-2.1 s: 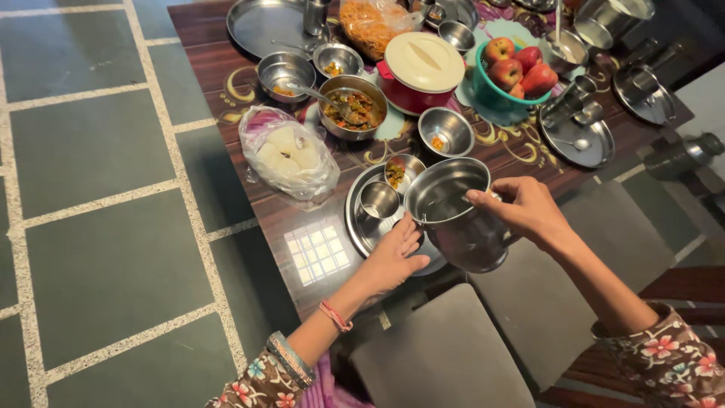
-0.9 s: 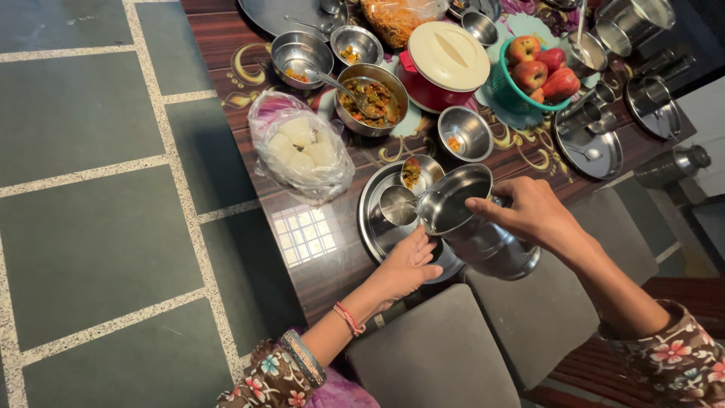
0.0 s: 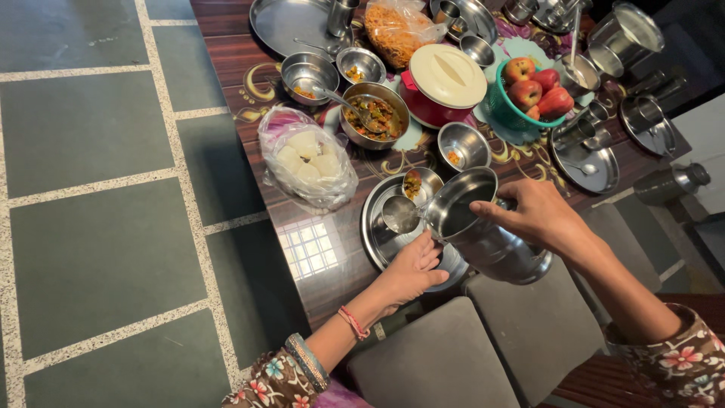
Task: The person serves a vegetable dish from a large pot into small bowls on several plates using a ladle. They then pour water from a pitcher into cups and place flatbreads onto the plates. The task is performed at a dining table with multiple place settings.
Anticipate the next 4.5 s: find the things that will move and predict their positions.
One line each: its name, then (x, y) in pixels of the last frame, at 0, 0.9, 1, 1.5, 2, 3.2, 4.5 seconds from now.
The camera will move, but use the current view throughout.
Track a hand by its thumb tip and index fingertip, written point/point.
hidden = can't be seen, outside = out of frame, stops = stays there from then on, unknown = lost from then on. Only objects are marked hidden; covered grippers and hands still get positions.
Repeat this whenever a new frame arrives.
steel pitcher: (486, 226) (487, 225) (487, 224) (490, 222) (499, 202) (305, 159) (257, 55)
left hand: (445, 277)/(437, 225) (444, 278)/(434, 225) (444, 277)/(435, 224) (448, 273)/(438, 221) (452, 227)/(449, 175) (234, 179)/(232, 109) (226, 50)/(216, 20)
right hand: (475, 208)/(493, 208) (470, 207)/(498, 214) (471, 207)/(499, 214) (483, 204)/(506, 208) (549, 190)/(550, 215) (340, 156)/(346, 180) (271, 53)/(276, 74)

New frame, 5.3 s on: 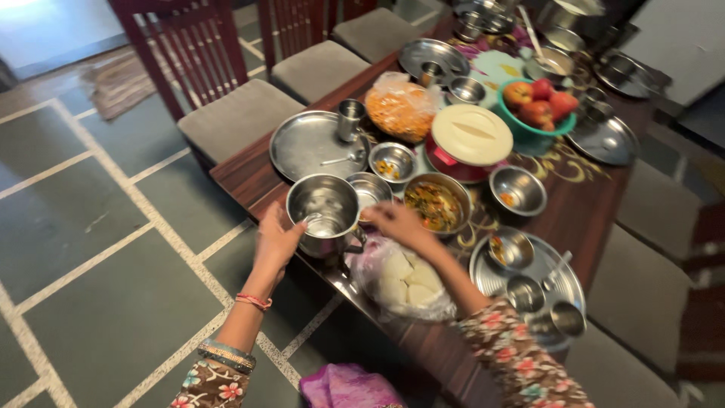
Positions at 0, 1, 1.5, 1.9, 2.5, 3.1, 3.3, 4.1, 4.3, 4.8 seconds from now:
cream casserole lid: (471, 135) (471, 135) (471, 135) (471, 135) (471, 135) (471, 131) (490, 112) (552, 129) (542, 129) (520, 128)
left hand: (305, 223)/(283, 201) (413, 277)/(412, 259) (437, 253)/(433, 236) (458, 172)/(453, 158) (445, 128)/(441, 119) (447, 126)/(441, 115) (455, 107)/(450, 98) (461, 129)/(457, 119) (459, 128)/(457, 116) (462, 120)/(458, 113)
right hand: (369, 214)/(370, 217) (459, 285)/(461, 281) (472, 259)/(476, 254) (488, 185)/(492, 180) (479, 130)/(486, 119) (472, 131)/(474, 125) (495, 113)/(499, 104) (562, 123)/(558, 123) (553, 123)/(548, 124) (528, 122)/(523, 121)

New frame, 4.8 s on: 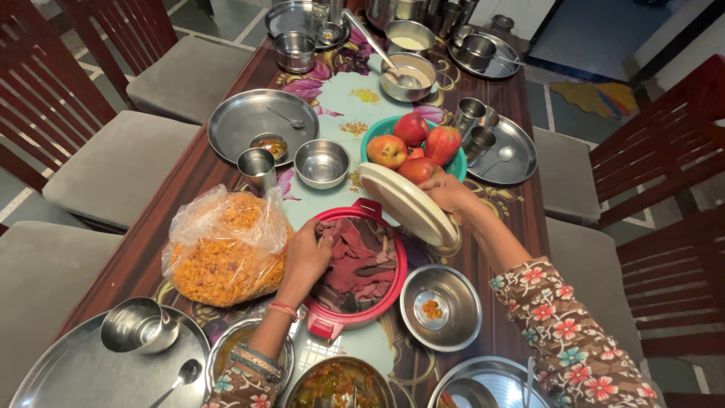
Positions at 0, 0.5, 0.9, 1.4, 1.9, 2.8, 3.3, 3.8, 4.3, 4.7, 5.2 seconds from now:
cream casserole lid: (409, 205) (387, 203) (381, 202) (374, 193) (378, 201) stops
maroon cloth: (357, 264) (357, 264) (357, 264) (355, 261) (358, 264) (363, 271) (361, 268) (364, 284) (367, 298) stops
round flatbread: hidden hidden hidden (332, 267) (332, 267) (332, 267) (342, 282) (334, 271) (376, 254) (409, 281) outside
left hand: (329, 235)/(319, 221) (333, 226)/(327, 213) (337, 236)/(330, 220) (361, 275)/(344, 233) (355, 280)/(347, 255) (343, 294)/(345, 274) (318, 289)/(314, 275) (323, 280)/(320, 272) (337, 260)/(341, 251) (353, 269)/(355, 264) (223, 351)/(214, 312)
right hand: (415, 199)/(409, 195) (392, 190)/(411, 182) (384, 183)/(398, 191) (380, 194)/(389, 189) (400, 248)/(389, 236) (406, 279)/(401, 271) (347, 297)/(346, 281) (356, 253)/(364, 247) (410, 212)/(402, 218) (441, 211)/(425, 208) (354, 295)/(339, 252)

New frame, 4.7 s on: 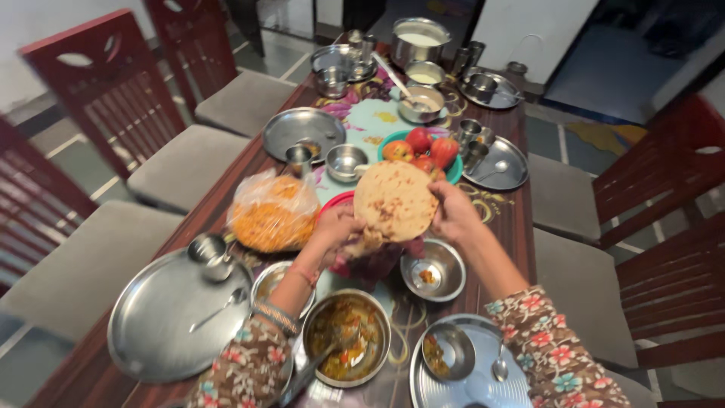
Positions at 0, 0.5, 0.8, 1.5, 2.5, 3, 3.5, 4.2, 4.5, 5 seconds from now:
round flatbread: (395, 202) (311, 232) (186, 268) (306, 279) (574, 383) (540, 383) (515, 382) (519, 372) stops
left hand: (363, 221)/(366, 220) (280, 231)/(277, 211) (168, 266)/(164, 236) (299, 261)/(306, 232) (523, 361)/(526, 350) (491, 368)/(498, 360) (474, 365)/(470, 355) (508, 291)/(503, 270) (427, 228)/(425, 213) (340, 230)/(339, 233)
right hand: (429, 184)/(419, 183) (361, 209)/(354, 186) (260, 223)/(253, 200) (385, 257)/(384, 234) (606, 392)/(603, 375) (575, 405)/(572, 391) (544, 405)/(546, 394) (539, 294)/(541, 281) (450, 229)/(449, 216) (379, 233)/(377, 230)

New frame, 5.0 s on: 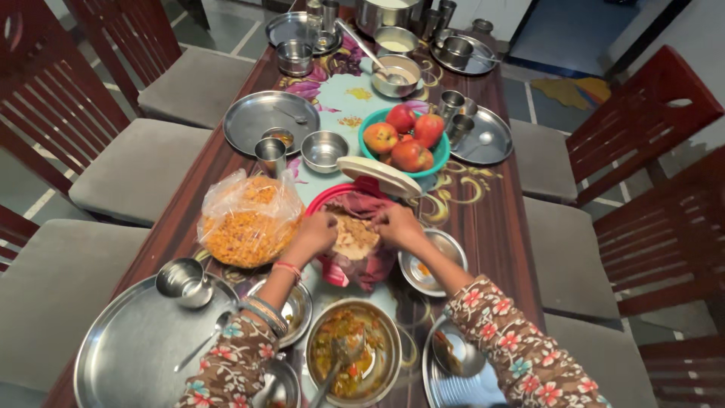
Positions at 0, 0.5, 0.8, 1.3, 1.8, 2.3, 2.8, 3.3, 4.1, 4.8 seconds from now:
cracked flatbread: (355, 236) (353, 242) (353, 242) (354, 239) (353, 224) (360, 208) (227, 240) (119, 339) (149, 360) (131, 364)
left hand: (333, 229)/(332, 232) (328, 239)/(325, 237) (329, 238)/(325, 233) (336, 227)/(326, 225) (331, 209)/(321, 211) (332, 195)/(326, 194) (171, 240)/(172, 236) (70, 350)/(65, 340) (115, 387)/(118, 370) (199, 270)/(191, 268)
right hand: (376, 229)/(373, 226) (374, 233)/(381, 229) (371, 233)/(381, 230) (370, 229)/(380, 230) (373, 213)/(374, 207) (385, 197)/(382, 186) (262, 214)/(255, 202) (139, 310)/(136, 300) (180, 332)/(178, 320) (215, 259)/(213, 255)

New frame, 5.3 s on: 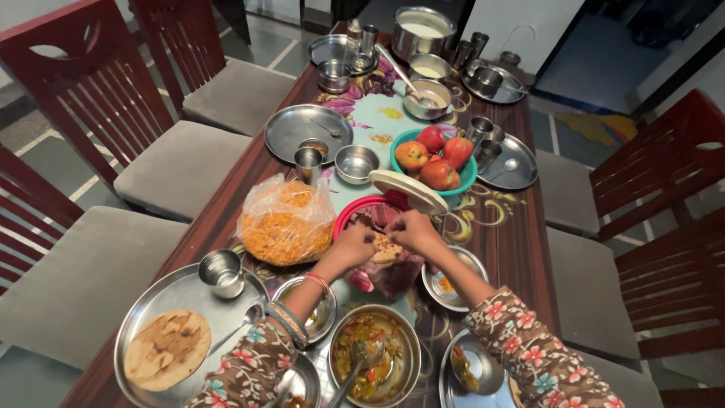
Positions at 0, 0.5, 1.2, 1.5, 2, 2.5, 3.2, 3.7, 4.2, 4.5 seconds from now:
flatbread with charred spots: (384, 249) (373, 243) (384, 223) (394, 216) (425, 211) (510, 250) outside outside outside outside
left hand: (374, 245)/(376, 239) (370, 248)/(366, 241) (354, 217)/(352, 203) (361, 228)/(364, 228) (388, 215)/(392, 210) (468, 253)/(475, 227) outside outside outside outside
right hand: (392, 236)/(391, 231) (382, 259)/(382, 249) (407, 208)/(404, 213) (424, 197)/(415, 199) (467, 194)/(454, 195) (550, 249)/(540, 232) outside outside unknown

